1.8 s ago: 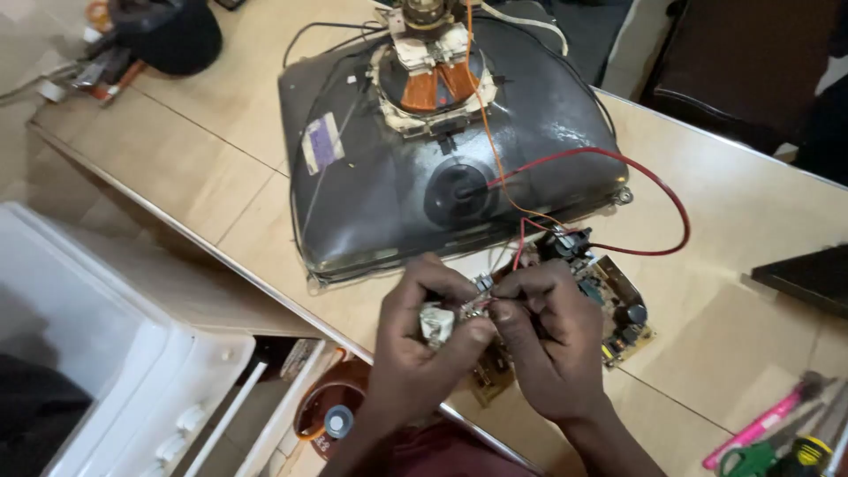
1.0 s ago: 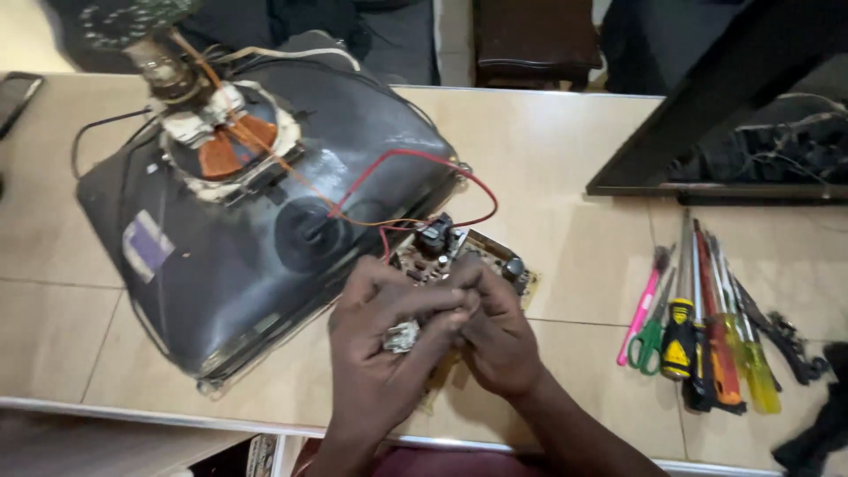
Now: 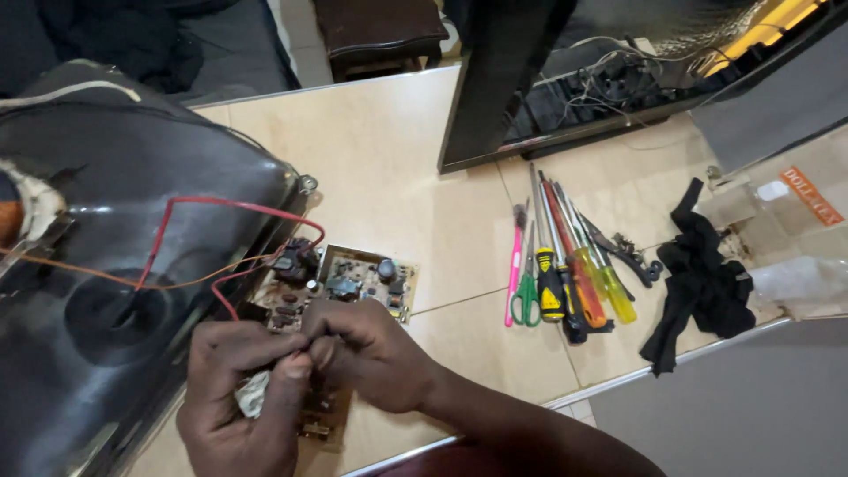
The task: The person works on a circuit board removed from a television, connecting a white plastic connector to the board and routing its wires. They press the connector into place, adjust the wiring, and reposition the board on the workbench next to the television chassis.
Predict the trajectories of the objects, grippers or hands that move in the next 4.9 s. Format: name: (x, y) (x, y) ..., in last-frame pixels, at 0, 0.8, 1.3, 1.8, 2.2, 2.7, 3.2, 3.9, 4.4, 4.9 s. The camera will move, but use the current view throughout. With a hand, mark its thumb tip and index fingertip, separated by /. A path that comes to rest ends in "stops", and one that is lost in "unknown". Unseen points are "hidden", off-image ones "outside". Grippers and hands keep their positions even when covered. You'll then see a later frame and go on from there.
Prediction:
white plastic connector: (253, 394) (373, 364) (397, 368) (407, 392) (363, 415) (295, 450) (236, 458) outside (175, 460) (163, 464)
short thin red wire: (221, 294) (258, 302) (301, 308) (330, 313) (296, 321) (206, 350) (155, 388) (213, 387) (200, 377) (167, 398)
left hand: (300, 355)/(295, 340) (407, 331)/(420, 329) (423, 335)/(428, 333) (428, 353)/(431, 374) (406, 383)/(413, 383) (352, 404)/(346, 398) (287, 409)/(287, 399) outside (163, 473)/(170, 425) outside/(142, 463)
right hand: (320, 348)/(307, 361) (443, 334)/(442, 339) (560, 288)/(549, 281) (445, 339)/(450, 349) (429, 353)/(456, 370) (339, 361)/(369, 388) (283, 391)/(283, 390) (294, 388)/(299, 377) (228, 450)/(231, 408) (213, 452)/(215, 439)

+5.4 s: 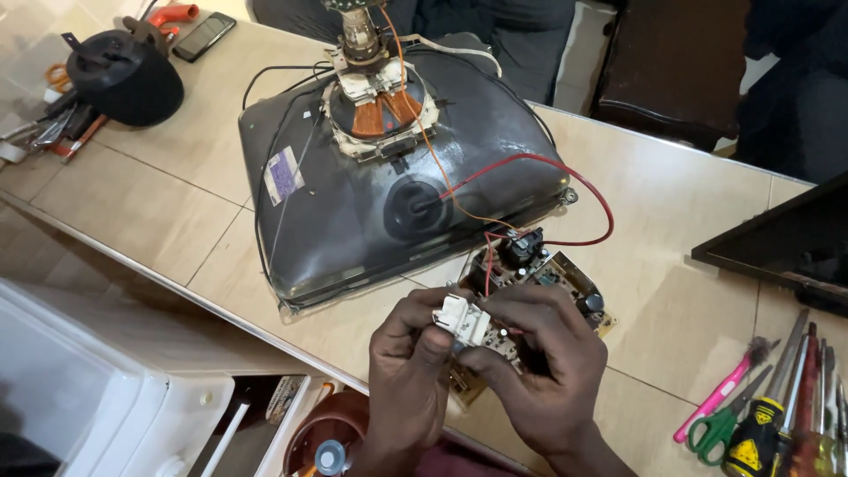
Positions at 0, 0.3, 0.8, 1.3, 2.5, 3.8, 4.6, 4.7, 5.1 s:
white plastic connector: (462, 321) (471, 326) (462, 322) (478, 340) (459, 316) (483, 327) (463, 360) (464, 370) (454, 372)
left hand: (441, 334)/(445, 332) (452, 341)/(447, 341) (456, 339)/(453, 331) (469, 368)/(470, 352) (440, 312)/(442, 337) (465, 330)/(467, 335) (455, 371)/(447, 373) (453, 381)/(444, 383) (437, 376)/(437, 379)
right hand: (464, 347)/(486, 304) (475, 349)/(488, 307) (475, 337)/(476, 301) (482, 357)/(487, 313) (462, 331)/(463, 292) (494, 342)/(486, 298) (498, 358)/(475, 346) (494, 376)/(471, 365) (484, 397)/(468, 360)

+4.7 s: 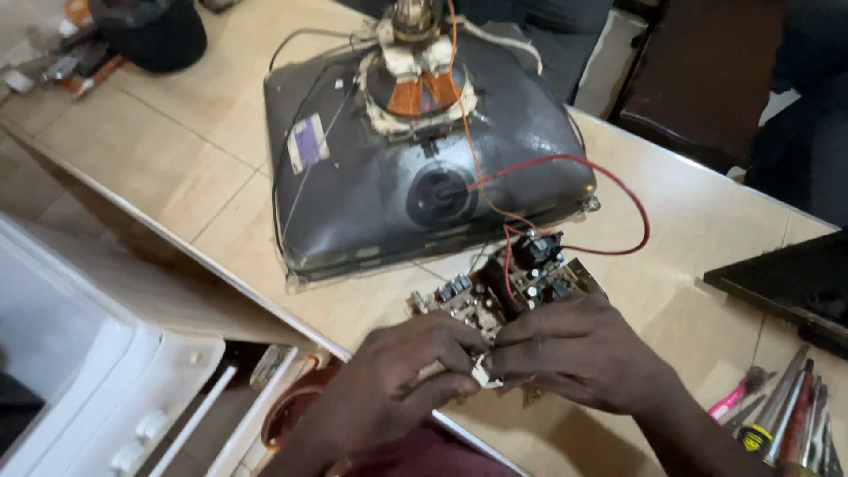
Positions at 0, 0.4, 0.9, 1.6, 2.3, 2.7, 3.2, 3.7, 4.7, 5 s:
white plastic connector: (486, 371) (483, 373) (469, 346) (471, 344) (472, 328) (469, 322) (467, 326) (470, 325) (462, 341) (466, 346)
short thin red wire: (507, 274) (510, 285) (515, 265) (523, 266) (538, 268) (549, 268) (536, 261) (542, 257) (533, 262) (525, 267)
left hand: (478, 381)/(466, 381) (466, 375)/(463, 377) (458, 343)/(447, 350) (457, 339)/(452, 347) (469, 352)/(465, 342) (460, 338)/(454, 337) (454, 337)/(451, 337) (455, 332)/(451, 335) (443, 330)/(456, 329) (447, 333)/(457, 330)
right hand: (516, 380)/(490, 366) (505, 401)/(491, 361) (523, 323)/(487, 335) (516, 331)/(491, 326) (523, 326)/(529, 338) (535, 321)/(543, 336) (513, 315)/(508, 318) (528, 321)/(514, 328) (518, 351)/(494, 339) (515, 355)/(489, 342)

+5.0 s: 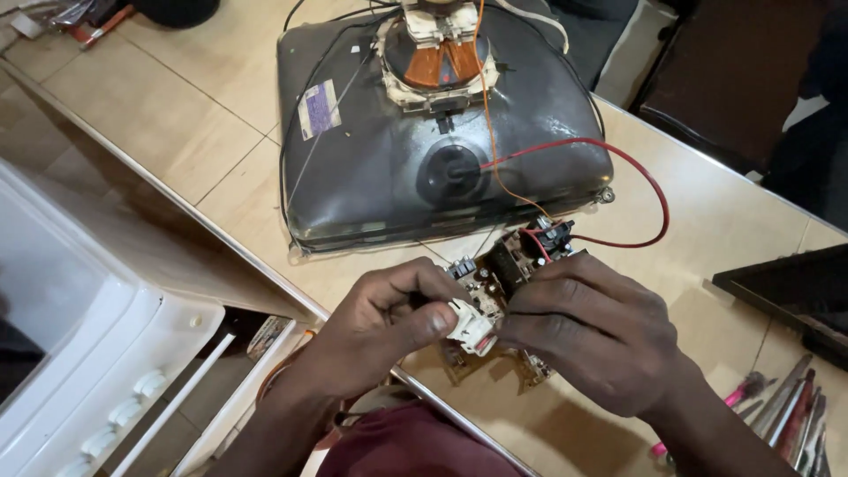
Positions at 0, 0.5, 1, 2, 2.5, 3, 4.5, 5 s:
white plastic connector: (470, 327) (480, 314) (477, 305) (472, 293) (463, 293) (476, 301) (472, 275) (504, 286)
short thin red wire: (541, 249) (522, 247) (523, 243) (525, 249) (520, 247) (520, 253) (518, 268) (538, 243)
left hand: (453, 313)/(463, 311) (472, 329)/(466, 322) (462, 304)/(464, 302) (451, 284)/(454, 292) (439, 279)/(449, 289) (455, 286)/(461, 296) (454, 272)/(457, 275) (568, 277)/(545, 260)
right hand: (523, 339)/(496, 324) (487, 338)/(494, 296) (490, 326)/(498, 302) (498, 297)/(510, 304) (490, 294)/(525, 302) (497, 304)/(523, 313) (647, 268)/(638, 276) (587, 269)/(568, 271)

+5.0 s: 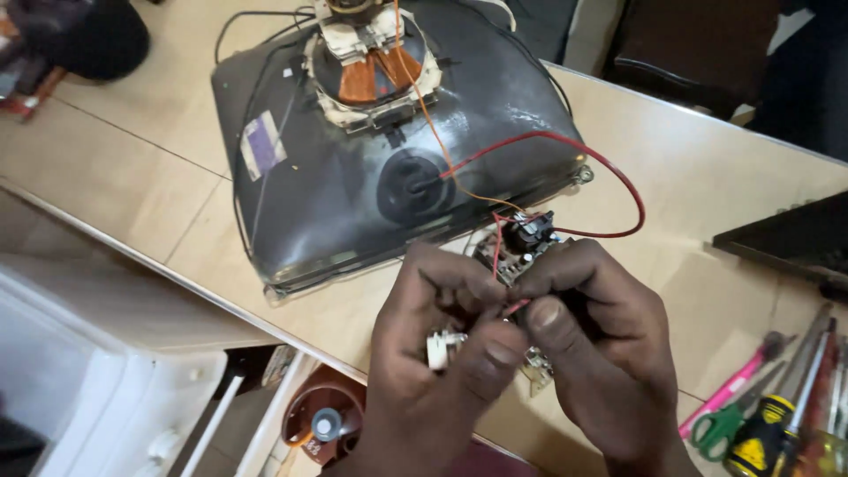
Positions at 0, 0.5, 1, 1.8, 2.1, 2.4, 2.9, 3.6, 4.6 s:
white plastic connector: (443, 348) (437, 362) (455, 379) (372, 360) (381, 391) (391, 395) (390, 358) (415, 313) (450, 314)
short thin red wire: (497, 262) (512, 272) (527, 268) (493, 268) (467, 281) (457, 282) (470, 279) (477, 275) (480, 242)
left hand: (507, 334)/(491, 301) (492, 314)/(513, 320) (531, 339)/(539, 346) (439, 316)/(425, 304) (424, 400)/(423, 391) (426, 441)/(439, 367) (460, 359)/(444, 309) (392, 340)/(424, 248) (430, 336)/(458, 272)
right hand: (542, 301)/(527, 298) (560, 325)/(528, 316) (580, 336)/(546, 330) (488, 327)/(467, 300) (472, 377)/(451, 378) (469, 369)/(444, 357) (490, 341)/(476, 328) (478, 329)/(492, 287) (505, 326)/(497, 291)

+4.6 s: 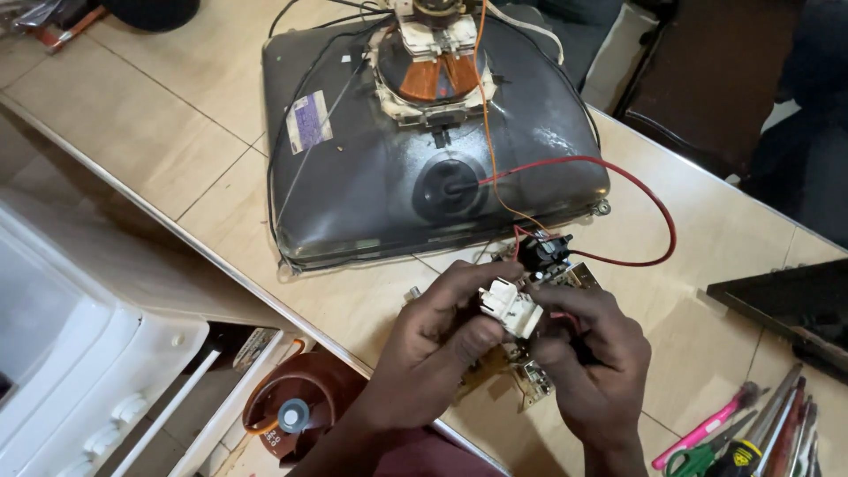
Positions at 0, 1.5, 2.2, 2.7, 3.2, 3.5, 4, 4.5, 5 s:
white plastic connector: (510, 307) (509, 309) (517, 309) (515, 293) (510, 300) (504, 301) (496, 296) (507, 288) (504, 282)
short thin red wire: (517, 252) (521, 270) (540, 272) (539, 274) (518, 265) (513, 268) (534, 269) (528, 258) (530, 292)
left hand: (497, 322)/(517, 271) (501, 325)/(505, 294) (515, 339)/(512, 277) (509, 314)/(517, 270) (501, 339)/(513, 263) (495, 338)/(505, 260) (488, 316)/(511, 255) (503, 309)/(515, 251) (494, 298)/(507, 255)
right hand: (542, 331)/(539, 298) (541, 318)/(539, 318) (542, 322)/(542, 320) (547, 318)/(540, 315) (546, 308)/(545, 317) (541, 306)/(543, 316) (566, 310)/(574, 306) (543, 305)/(550, 305) (542, 311)/(541, 301)

